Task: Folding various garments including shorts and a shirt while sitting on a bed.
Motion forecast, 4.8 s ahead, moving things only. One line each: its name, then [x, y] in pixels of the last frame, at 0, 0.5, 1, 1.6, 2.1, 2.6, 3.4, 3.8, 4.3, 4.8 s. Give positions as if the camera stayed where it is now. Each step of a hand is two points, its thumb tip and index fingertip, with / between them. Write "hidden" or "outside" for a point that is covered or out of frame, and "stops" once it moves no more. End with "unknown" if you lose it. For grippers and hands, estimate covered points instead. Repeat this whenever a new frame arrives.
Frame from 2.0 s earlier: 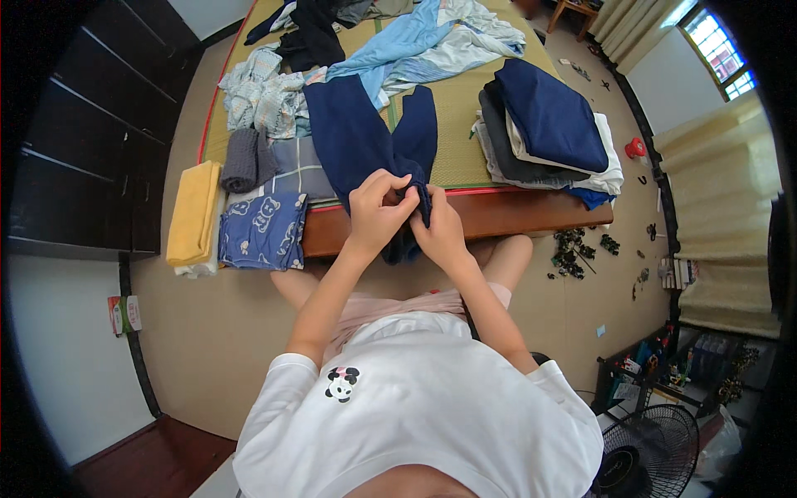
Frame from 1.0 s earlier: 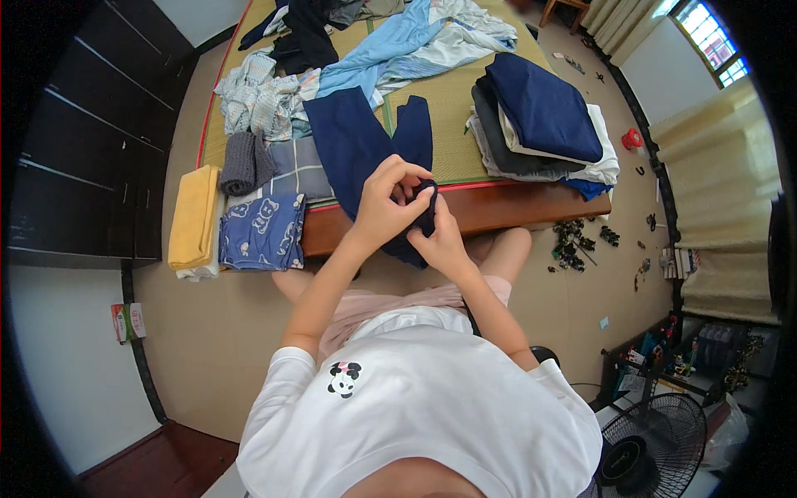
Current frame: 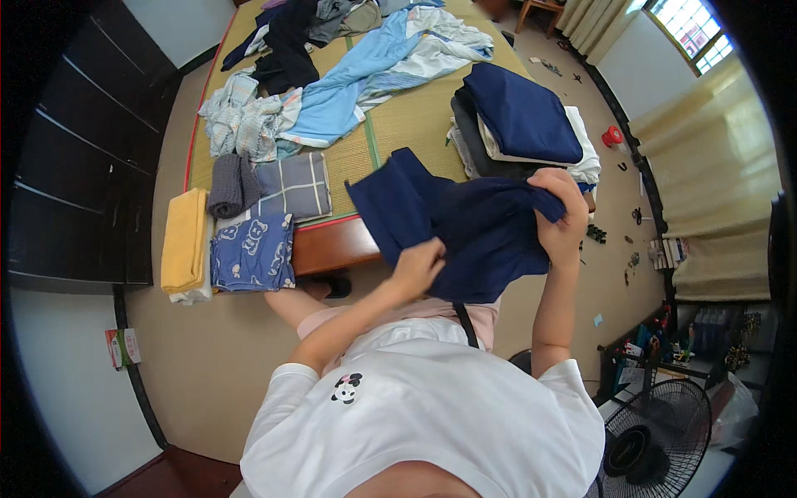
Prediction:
navy blue shorts: [463, 230] [467, 212] [471, 213] [441, 222] [418, 231] [413, 232] [422, 233] [439, 225] [467, 72] [470, 89]
left hand: [443, 263]/[438, 255] [426, 220]/[424, 218] [415, 219]/[423, 199] [341, 194]/[337, 174] [362, 244]/[361, 232] [365, 250]/[364, 237] [374, 252]/[374, 236] [337, 206]/[341, 193] [324, 85]/[327, 67] [296, 98]/[306, 90]
right hand: [532, 197]/[536, 179] [548, 191]/[556, 180] [562, 180]/[573, 168] [561, 191]/[569, 174] [494, 228]/[492, 213] [493, 240]/[496, 224] [518, 231]/[523, 220] [550, 190]/[562, 170] [605, 3]/outside outside

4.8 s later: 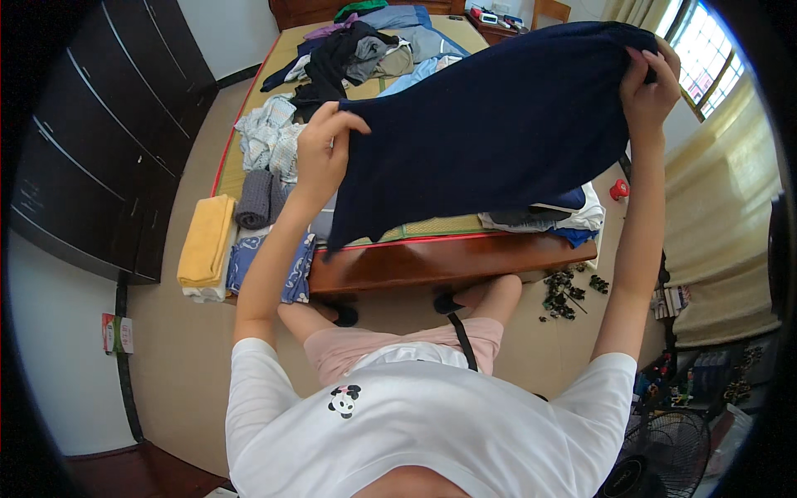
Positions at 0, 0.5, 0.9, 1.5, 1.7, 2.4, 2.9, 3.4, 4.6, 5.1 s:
navy blue shorts: [486, 131] [492, 130] [485, 116] [524, 122] [520, 121] [488, 131] [422, 149] [409, 247] [405, 268] [402, 261]
left hand: [348, 123]/[357, 118] [386, 151]/[391, 139] [371, 131]/[377, 120] [408, 167]/[402, 152] [396, 155]/[394, 152] [388, 125]/[395, 121] [352, 168]/[364, 153] [409, 343]/[412, 319] [395, 341]/[396, 323] [380, 329]/[379, 316]
right hand: [635, 45]/[641, 38] [574, 62]/[598, 39] [572, 72]/[568, 53] [623, 60]/[619, 34] [625, 60]/[623, 32] [572, 48]/[556, 23] [482, 186]/[461, 159] [412, 340]/[394, 328] [431, 342]/[446, 302] [435, 337]/[435, 310]

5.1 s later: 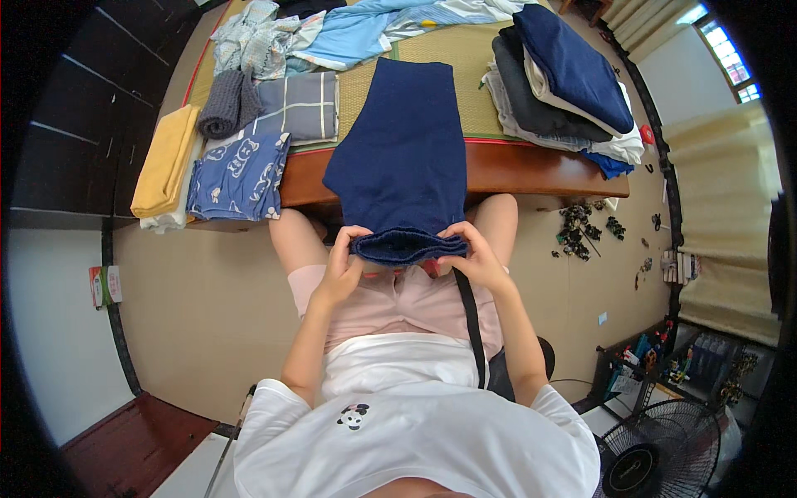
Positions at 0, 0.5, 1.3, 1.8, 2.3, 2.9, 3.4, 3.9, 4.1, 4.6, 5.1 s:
navy blue shorts: [401, 162] [404, 150] [403, 149] [405, 148] [407, 151] [406, 158] [408, 179] [403, 161] [401, 158] [401, 158] [406, 178]
left hand: [368, 253]/[367, 235] [379, 208]/[375, 202] [362, 220]/[350, 210] [354, 217]/[353, 215] [369, 236]/[371, 228] [361, 244]/[368, 224] [353, 246]/[355, 233] [355, 135]/[340, 126] [328, 166]/[310, 156] [338, 191]/[334, 199] [343, 213]/[333, 220]
right hand: [441, 267]/[442, 231] [448, 202]/[460, 175] [451, 216]/[459, 203] [463, 209]/[470, 194] [461, 231]/[453, 203] [470, 244]/[469, 225] [485, 242]/[491, 222] [453, 131]/[470, 121] [469, 173]/[475, 164] [475, 190]/[472, 197] [471, 220]/[470, 225]

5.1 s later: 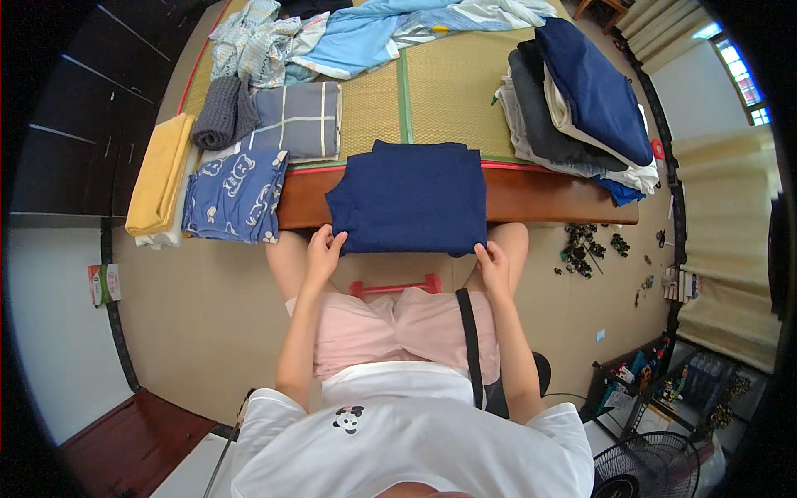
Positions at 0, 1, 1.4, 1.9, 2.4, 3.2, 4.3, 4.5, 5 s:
navy blue shorts: [410, 199] [412, 192] [410, 192] [405, 221] [429, 175] [602, 102] [593, 90] stops
left hand: [343, 234]/[333, 241] [408, 146]/[407, 134] [415, 278]/[419, 269] [378, 234]/[381, 226] [386, 160]/[387, 143] [593, 93]/[571, 65] [371, 184]/[367, 170] [374, 185]/[369, 171] [302, 99]/[301, 99]
right hand: [476, 245]/[475, 251] [468, 239]/[470, 234] [460, 223]/[463, 217] [432, 266]/[425, 253] [483, 175]/[473, 161] [614, 130]/[618, 129] [428, 179]/[432, 168] stops

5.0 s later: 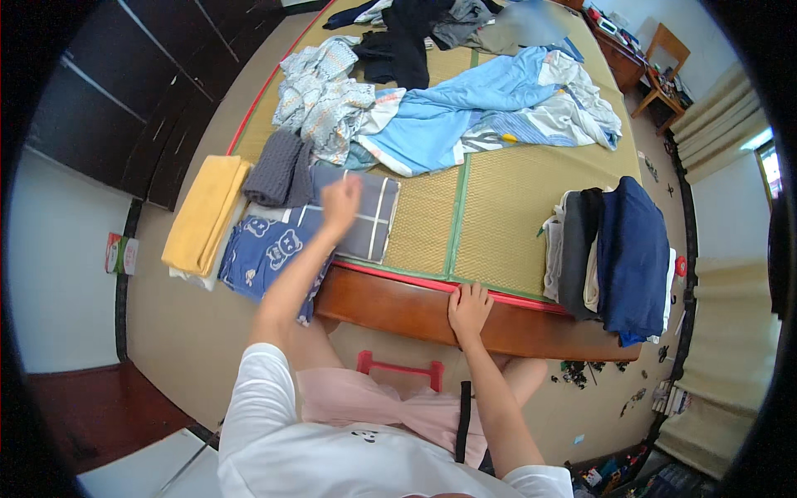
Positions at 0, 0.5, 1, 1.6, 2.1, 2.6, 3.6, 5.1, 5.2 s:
zigzag patterned sheet: [324, 103] [312, 95] [338, 95] [416, 157] [429, 164] [469, 200] [498, 281] [485, 360] [485, 368]
left hand: [356, 186]/[354, 183] [314, 144]/[314, 149] [416, 126]/[410, 128] [540, 277]/[543, 273] [344, 163]/[332, 158] [482, 359]/[484, 355] [439, 437]/[445, 437] [407, 419]/[405, 417] [413, 428]/[411, 424]
right hand: [457, 291]/[463, 290] [451, 292]/[457, 290] [454, 294]/[460, 291] [452, 297]/[461, 287] [455, 293]/[460, 292] [449, 297]/[455, 292] [457, 355]/[461, 343] [427, 430]/[430, 425] [412, 433]/[423, 425]

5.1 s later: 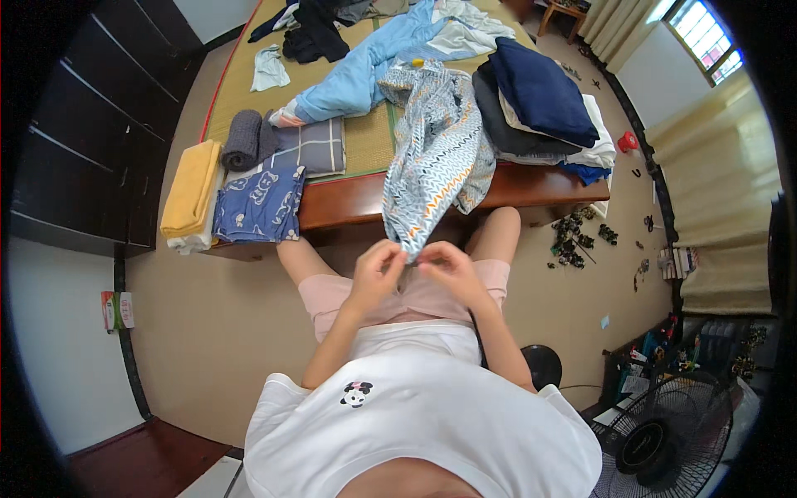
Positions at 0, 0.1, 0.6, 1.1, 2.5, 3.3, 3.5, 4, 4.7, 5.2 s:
zigzag patterned sheet: [432, 149] [433, 149] [434, 151] [436, 161] [378, 108] [338, 133] [333, 154] [377, 131] [389, 96] [379, 151]
left hand: [401, 254]/[399, 256] [409, 260]/[407, 259] [403, 259]/[405, 260] [342, 216]/[354, 209] [124, 146]/[120, 124] [66, 197]/[63, 184] [84, 185]/[90, 177] [100, 176]/[101, 164] unknown
right hand: [425, 263]/[427, 261] [412, 269]/[419, 261] [419, 264]/[421, 259] [499, 230]/[495, 231] [603, 158]/[610, 140] [602, 141]/[605, 131] [571, 136]/[560, 133] [668, 187]/[667, 185] [663, 157]/[655, 148] [517, 199]/[526, 188]

